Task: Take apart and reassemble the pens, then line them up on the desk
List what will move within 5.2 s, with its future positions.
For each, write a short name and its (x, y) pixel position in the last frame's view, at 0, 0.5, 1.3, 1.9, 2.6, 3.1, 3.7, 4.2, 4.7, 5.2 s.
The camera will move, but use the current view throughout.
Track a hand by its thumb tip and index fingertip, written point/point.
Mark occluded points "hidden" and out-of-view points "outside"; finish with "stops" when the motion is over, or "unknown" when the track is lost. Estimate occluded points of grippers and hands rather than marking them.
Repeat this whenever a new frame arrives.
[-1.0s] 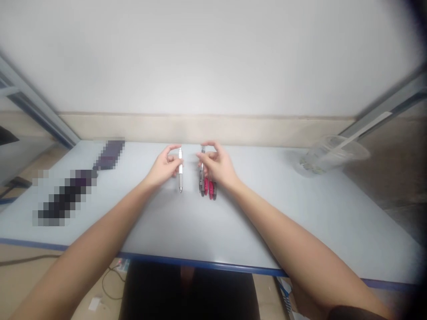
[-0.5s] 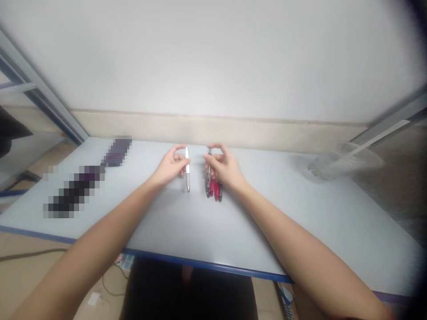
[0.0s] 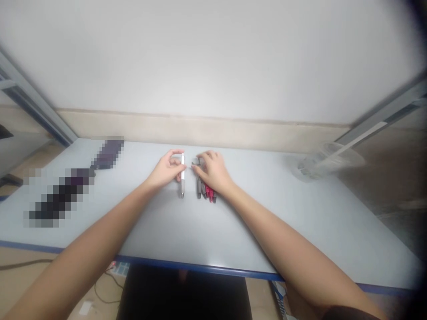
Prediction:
white pen with grey grip: (183, 174) (184, 181) (188, 184) (181, 165) (197, 160) (196, 166) (194, 164) (194, 158) stops
left hand: (187, 166)/(185, 154) (190, 174)/(188, 161) (196, 175)/(193, 165) (185, 157)/(175, 150) (189, 162)/(188, 164) (186, 163)/(185, 175) (184, 161)/(184, 168) (186, 161)/(179, 174) (189, 163)/(184, 171) (187, 156)/(182, 158)
right hand: (193, 165)/(194, 159) (194, 167)/(197, 159) (196, 164)/(194, 164) (191, 171)/(191, 165) (204, 144)/(215, 171) (199, 163)/(207, 177) (201, 162)/(211, 168) (212, 147)/(216, 149) (218, 143)/(221, 145) (204, 157)/(207, 155)

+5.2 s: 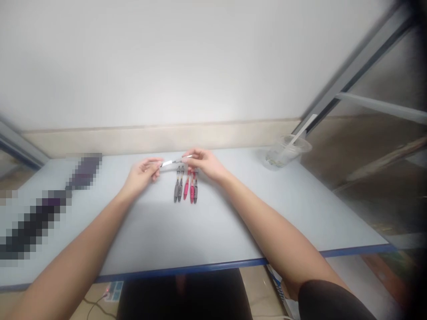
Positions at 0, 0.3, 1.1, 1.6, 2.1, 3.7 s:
white pen with grey grip: (169, 164) (169, 163) (165, 163) (163, 164) (157, 164) hidden
left hand: (164, 163)/(161, 165) (164, 163)/(158, 166) (164, 162)/(158, 164) (162, 161)/(156, 163) (152, 152)/(150, 159) unknown
right hand: (180, 161)/(184, 160) (178, 162)/(184, 161) (174, 167)/(181, 169) (175, 167)/(179, 169) (169, 167)/(179, 179) (190, 180)/(196, 190)

